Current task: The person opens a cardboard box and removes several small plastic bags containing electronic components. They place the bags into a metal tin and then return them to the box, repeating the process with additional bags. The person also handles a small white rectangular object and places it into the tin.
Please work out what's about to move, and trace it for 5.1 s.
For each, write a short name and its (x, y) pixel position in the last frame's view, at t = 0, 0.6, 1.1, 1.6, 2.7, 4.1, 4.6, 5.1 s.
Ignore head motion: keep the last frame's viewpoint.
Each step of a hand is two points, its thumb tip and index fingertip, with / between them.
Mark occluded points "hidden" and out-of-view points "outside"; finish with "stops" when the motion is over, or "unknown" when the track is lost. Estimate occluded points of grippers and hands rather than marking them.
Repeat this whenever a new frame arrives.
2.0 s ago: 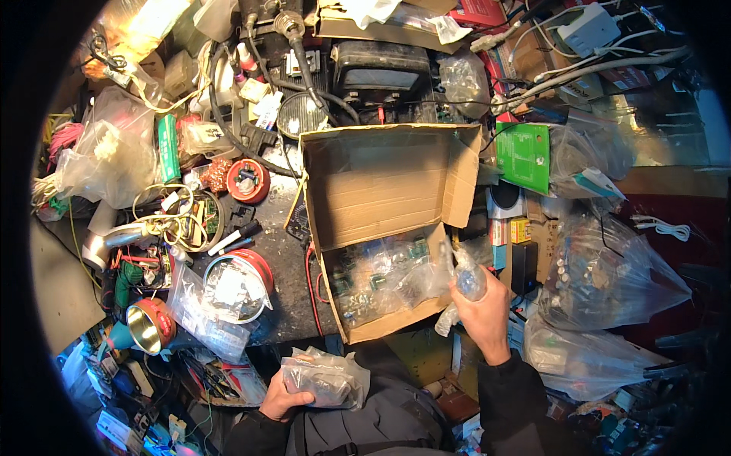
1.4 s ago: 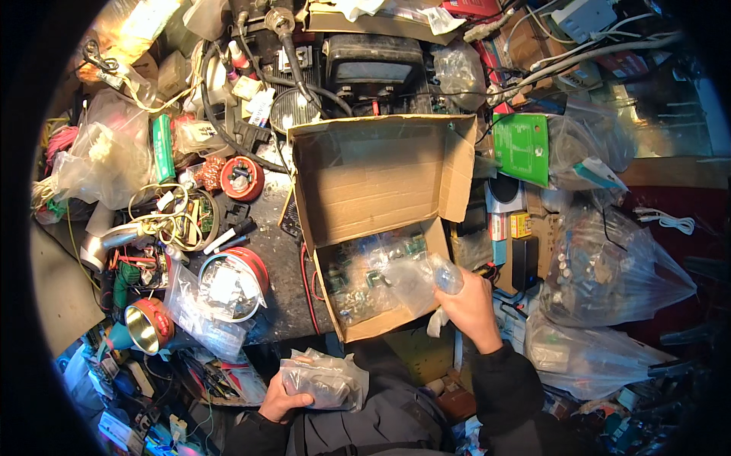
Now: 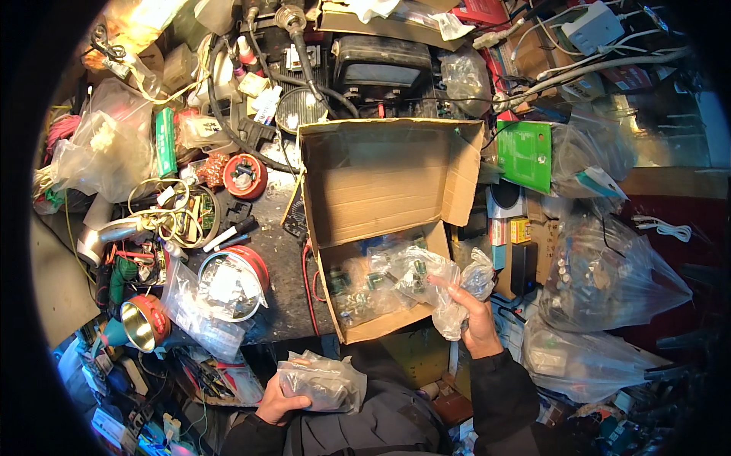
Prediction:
stack of clear zip bags of components: (322, 383) (325, 385) (324, 384) (326, 384) (325, 380) (370, 309) (388, 287) (386, 285)
knotted plastic bag of blue components: (473, 283) (424, 278) (402, 306) (361, 296) (437, 284) (490, 308) stops
small bag with circuit board: (359, 301) (359, 301) (359, 301) (352, 309) (402, 285) (464, 302) stops
left hand: (309, 400)/(305, 364) (312, 402)/(307, 365) (311, 402)/(306, 365) (314, 402)/(307, 365) (312, 396)/(306, 361) (365, 318)/(351, 292) (386, 291)/(375, 278) (374, 303)/(363, 269)
right hand: (451, 288)/(436, 275) (405, 279)/(396, 270) (394, 311)/(399, 299) (366, 306)/(362, 282) (420, 289)/(417, 268) (474, 311)/(469, 291) stops

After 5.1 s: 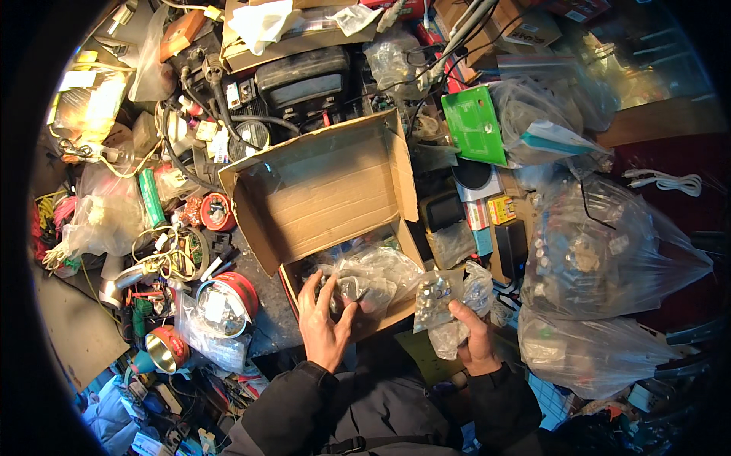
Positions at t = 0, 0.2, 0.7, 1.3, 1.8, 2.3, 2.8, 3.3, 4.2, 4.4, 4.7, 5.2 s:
stack of clear zip bags of components: (359, 290) (360, 293) (356, 298) (353, 301) (361, 302) (355, 292) (354, 297) (359, 291) (350, 298) (345, 298) (344, 298) (368, 280)
knotted plastic bag of blue components: (473, 298) (470, 297) (466, 294) (465, 293) (468, 295) (472, 295) (465, 289) (478, 288) (483, 288) (485, 287) (458, 284) (318, 320)
small bag with circuit board: (435, 298) (432, 297) (428, 294) (426, 294) (428, 297) (433, 296) (426, 290) (439, 286) (447, 286) (447, 284) (412, 292) (279, 341)
left hand: (351, 308)/(333, 278) (361, 318)/(344, 284) (359, 345)/(363, 327) (339, 340)/(340, 327) (356, 258)/(359, 237) (347, 319)/(352, 298) (374, 353)/(363, 313) (366, 329)/(353, 288) (347, 327)/(347, 292) (342, 336)/(353, 311) (347, 333)/(353, 309) (249, 358)/(246, 351)
right hand: (452, 307)/(452, 284) (450, 305)/(448, 284) (447, 303)/(445, 282) (446, 303)/(443, 283) (447, 305)/(445, 286) (451, 305)/(449, 285) (445, 299)/(443, 279) (457, 296)/(456, 277) (463, 296)/(459, 280) (463, 297)/(460, 278) (435, 301)/(433, 277) (305, 338)/(302, 318)

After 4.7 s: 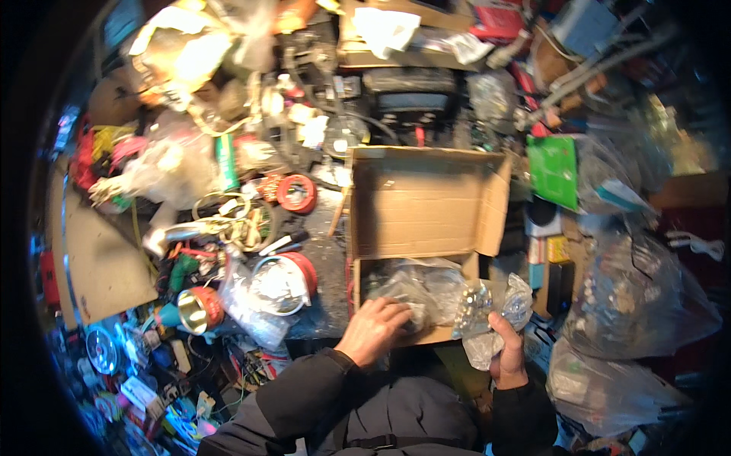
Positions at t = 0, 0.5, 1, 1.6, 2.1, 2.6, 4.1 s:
stack of clear zip bags of components: (402, 301) (428, 289) (428, 289) (428, 289) (428, 289) (428, 289) hidden
knotted plastic bag of blue components: (512, 308) (384, 315) (365, 333) (371, 330) (369, 327) (373, 319) (376, 319)
small bag with circuit board: (473, 307) (350, 325) (336, 335) (340, 335) (339, 332) (342, 322) (346, 321)
small zip bag with white label: (275, 283) (275, 283) (270, 279) (259, 287) (258, 292) (264, 315) (243, 322)
left hand: (398, 334)/(410, 312) (291, 338)/(290, 331) (260, 290)/(258, 283) (237, 288)/(242, 282) (235, 293)/(241, 287) (240, 315)/(248, 307) (223, 311)/(226, 309)
right hand: (489, 319)/(490, 297) (366, 329)/(365, 311) (346, 339)/(349, 325) (352, 339)/(354, 320) (351, 336)/(352, 319) (352, 328)/(354, 316) (357, 328)/(361, 311)

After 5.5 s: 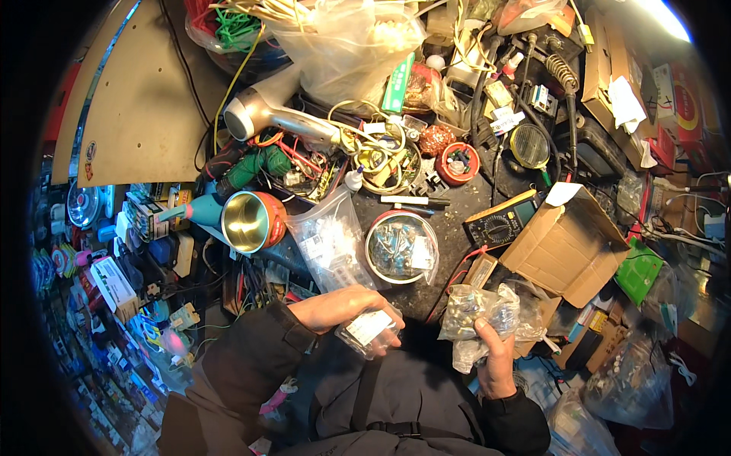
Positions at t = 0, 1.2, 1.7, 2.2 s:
knotted plastic bag of blue components: (496, 318) (496, 323) (498, 327) (502, 343)
small bag with circuit board: (464, 311) (464, 316) (465, 320) (470, 335)
small zip bag with white label: (368, 328) (371, 345) (374, 348) (390, 328)
left hand: (382, 302)/(400, 326) (389, 321)/(406, 341) (390, 322)/(407, 342) (397, 306)/(414, 316)
right hand: (479, 323)/(481, 303) (480, 328)/(481, 309) (481, 332)/(483, 313) (485, 347)/(487, 326)

